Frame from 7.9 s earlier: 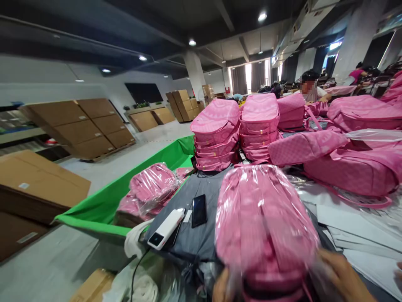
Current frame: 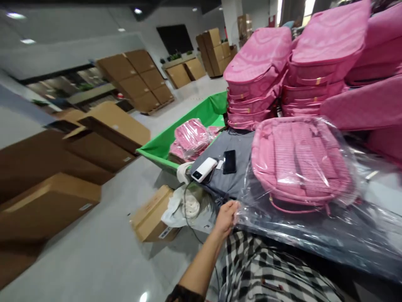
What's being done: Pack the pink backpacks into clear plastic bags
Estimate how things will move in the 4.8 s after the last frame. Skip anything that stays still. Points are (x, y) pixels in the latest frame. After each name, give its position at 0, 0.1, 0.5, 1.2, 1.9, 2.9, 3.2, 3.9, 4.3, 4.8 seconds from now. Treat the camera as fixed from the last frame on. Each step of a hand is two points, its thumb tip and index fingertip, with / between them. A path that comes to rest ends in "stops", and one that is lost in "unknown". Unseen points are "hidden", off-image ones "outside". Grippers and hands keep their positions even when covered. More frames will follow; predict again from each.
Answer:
clear plastic bag: (301, 183) (300, 186) (304, 180) (307, 174) (307, 170) (301, 166) (304, 167) (299, 166) stops
left hand: (236, 201)/(239, 208) (234, 202)/(236, 203) (234, 211)/(242, 207) (289, 207)/(276, 193) (280, 187)/(275, 194) (292, 191)/(272, 193) (294, 191)/(272, 193) (281, 188)/(272, 193) (280, 188)/(272, 193) (264, 180)/(262, 183)

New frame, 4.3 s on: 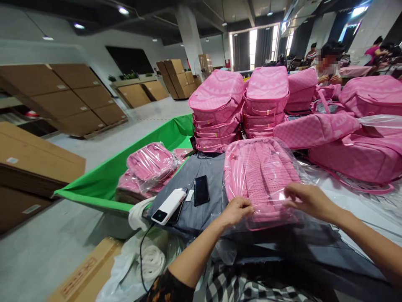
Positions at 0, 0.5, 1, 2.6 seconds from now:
left hand: (254, 209)/(248, 216) (239, 205)/(237, 207) (242, 209)/(235, 205) (241, 202)/(237, 206)
right hand: (282, 199)/(289, 196) (281, 212)/(285, 202) unknown

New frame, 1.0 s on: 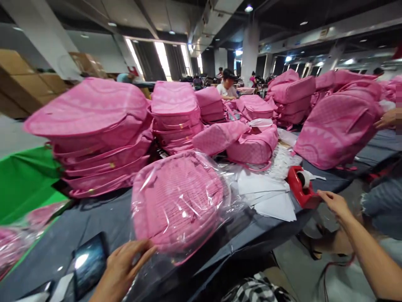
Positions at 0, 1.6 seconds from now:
left hand: (154, 252)/(152, 250) (157, 241)/(155, 249)

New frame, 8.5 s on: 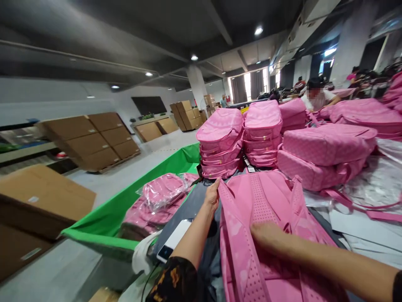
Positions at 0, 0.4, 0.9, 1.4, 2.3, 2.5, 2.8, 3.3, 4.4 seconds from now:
pink backpack: (270, 235) (269, 229) (272, 216) (266, 205) (268, 226) (268, 222) (259, 215) (263, 223) (268, 221)
left hand: (222, 179)/(224, 184) (238, 181)/(236, 182) (285, 180)/(289, 180) (290, 184)/(294, 171) unknown

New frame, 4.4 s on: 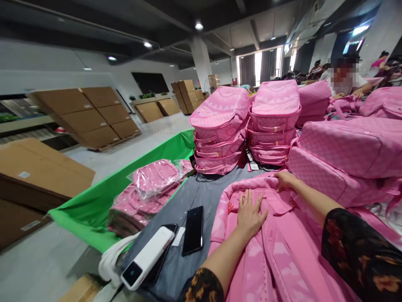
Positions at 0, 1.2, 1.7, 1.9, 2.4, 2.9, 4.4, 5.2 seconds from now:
pink backpack: (270, 239) (260, 224) (273, 276) (270, 268) (276, 277) (278, 283) hidden (273, 269)
clear plastic bag: (334, 221) (334, 221) (334, 221) (334, 221) (334, 221) (334, 221) (304, 198) (328, 204)
left hand: (267, 212)/(263, 195) (256, 203)/(259, 193) (280, 255)/(282, 256) outside (286, 301)/(285, 279) outside/(284, 273) unknown
right hand: (279, 192)/(275, 183) (237, 195)/(238, 198) (263, 272)/(255, 256) (264, 252)/(254, 240) outside outside (309, 194)/(313, 193) (325, 193)/(340, 200)

